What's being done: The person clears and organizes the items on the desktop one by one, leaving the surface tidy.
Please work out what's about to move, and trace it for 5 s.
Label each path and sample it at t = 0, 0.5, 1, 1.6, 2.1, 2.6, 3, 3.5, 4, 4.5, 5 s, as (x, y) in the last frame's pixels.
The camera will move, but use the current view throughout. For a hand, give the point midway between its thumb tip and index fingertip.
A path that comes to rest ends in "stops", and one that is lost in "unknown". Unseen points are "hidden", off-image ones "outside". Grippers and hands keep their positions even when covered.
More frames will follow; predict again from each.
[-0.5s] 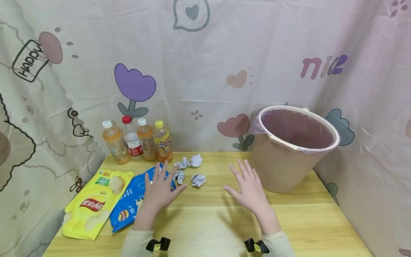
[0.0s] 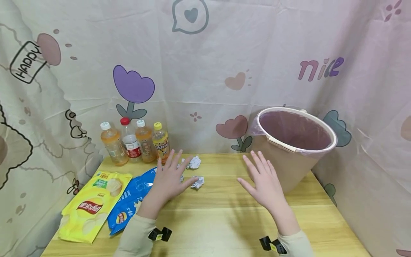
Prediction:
beige trash bin with purple liner: (289, 151) (289, 151) (289, 151) (289, 151) (287, 151) (285, 150) (281, 150) (273, 151) (264, 152) (260, 152) (260, 153)
right hand: (238, 169) (262, 159) (291, 149) (311, 128) (317, 121) (314, 123) (307, 123) (297, 123) (286, 123) unknown

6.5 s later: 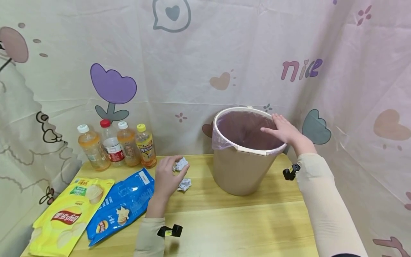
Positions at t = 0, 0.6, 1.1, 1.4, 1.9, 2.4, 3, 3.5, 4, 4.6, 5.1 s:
crumpled white paper ball: (185, 185) (185, 185) (185, 185) (185, 185) (185, 185) (188, 186) (189, 187) (192, 185) (193, 179) (192, 173) (195, 168)
left hand: (181, 163) (179, 174) (182, 183) (182, 185) (182, 187) (184, 189) (184, 189) (187, 187) (187, 181) (187, 175) (189, 169)

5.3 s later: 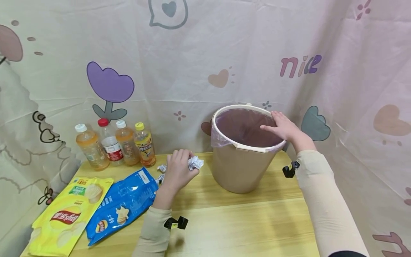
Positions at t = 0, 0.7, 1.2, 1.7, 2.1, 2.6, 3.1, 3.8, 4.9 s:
crumpled white paper ball: (196, 163) (200, 154) (202, 141) (210, 128) (222, 120) (232, 115) (240, 114) (243, 117) hidden
left hand: (189, 164) (193, 153) (195, 140) (203, 127) (215, 118) (226, 114) (235, 113) (239, 116) (233, 114)

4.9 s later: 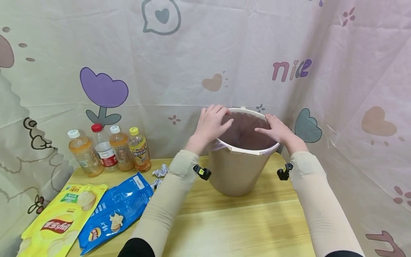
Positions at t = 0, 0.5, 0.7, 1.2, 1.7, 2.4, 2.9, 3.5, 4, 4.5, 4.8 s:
crumpled white paper ball: (157, 184) (157, 184) (157, 184) (157, 184) (157, 184) (157, 184) (159, 183) (160, 184) (160, 184) (160, 179) (163, 176)
blue chip bag: (116, 211) (116, 211) (116, 211) (116, 211) (116, 211) (116, 211) (116, 211) (116, 211) (118, 209) (122, 207) (125, 205)
left hand: (227, 117) (214, 127) (205, 133) (185, 150) (165, 166) (148, 177) (154, 182) (155, 185) (157, 184) (159, 179) (161, 175)

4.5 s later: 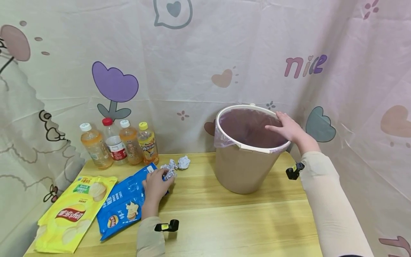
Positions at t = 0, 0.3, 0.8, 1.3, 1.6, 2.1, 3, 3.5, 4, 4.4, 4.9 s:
crumpled white paper ball: (168, 175) (170, 172) (174, 167) (180, 165) (184, 159) (194, 143) (209, 124) (218, 116) (227, 114) (236, 114) (244, 116)
left hand: (166, 175) (168, 170) (172, 166) (178, 164) (182, 158) (190, 143) (207, 122) (216, 114) (225, 111) (234, 112) (242, 114)

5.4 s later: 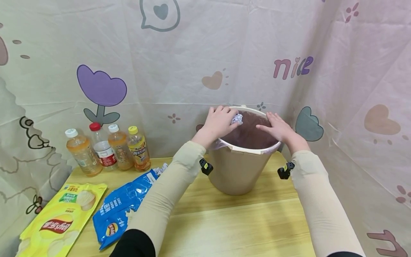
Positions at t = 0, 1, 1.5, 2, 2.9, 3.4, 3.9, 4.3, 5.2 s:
left hand: (235, 118) (237, 126) (236, 125) (233, 118) (205, 135) (192, 154) (177, 159) (169, 162) (159, 167)

